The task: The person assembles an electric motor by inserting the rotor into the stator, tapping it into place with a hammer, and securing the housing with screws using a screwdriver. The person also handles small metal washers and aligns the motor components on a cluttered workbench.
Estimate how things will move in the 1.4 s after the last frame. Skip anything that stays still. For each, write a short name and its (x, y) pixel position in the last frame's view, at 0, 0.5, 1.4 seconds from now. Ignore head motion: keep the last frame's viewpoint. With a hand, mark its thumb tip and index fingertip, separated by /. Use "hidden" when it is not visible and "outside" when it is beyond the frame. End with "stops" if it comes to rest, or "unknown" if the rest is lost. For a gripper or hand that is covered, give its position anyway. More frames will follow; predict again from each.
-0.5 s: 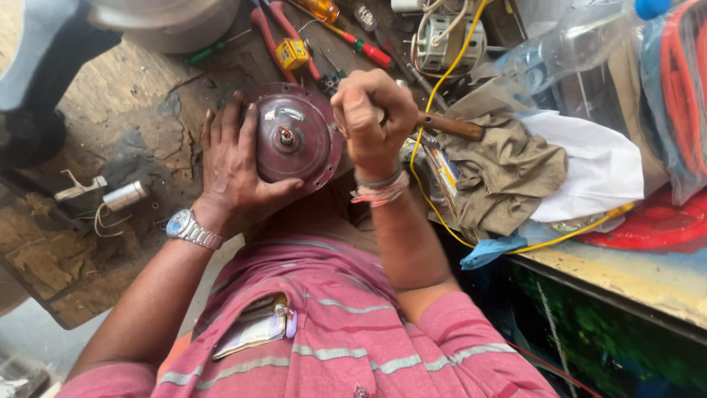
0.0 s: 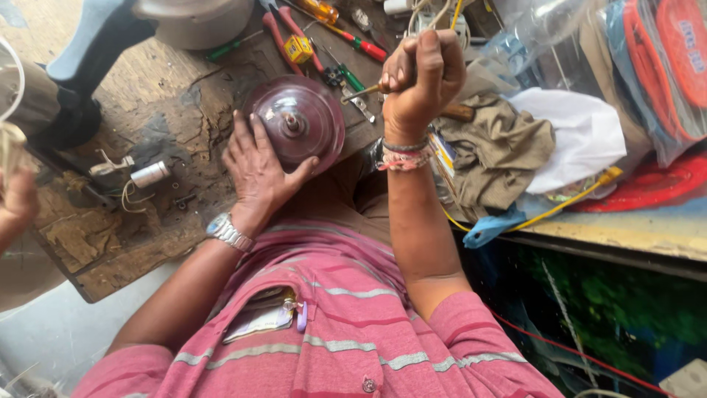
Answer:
brown-handled screwdriver: (387, 84) (382, 120) (384, 113)
left hand: (311, 162)/(251, 112) (304, 180)/(262, 95) (306, 178)/(273, 97)
right hand: (430, 32)/(415, 53) (405, 87)/(393, 98) (379, 125)/(360, 129)

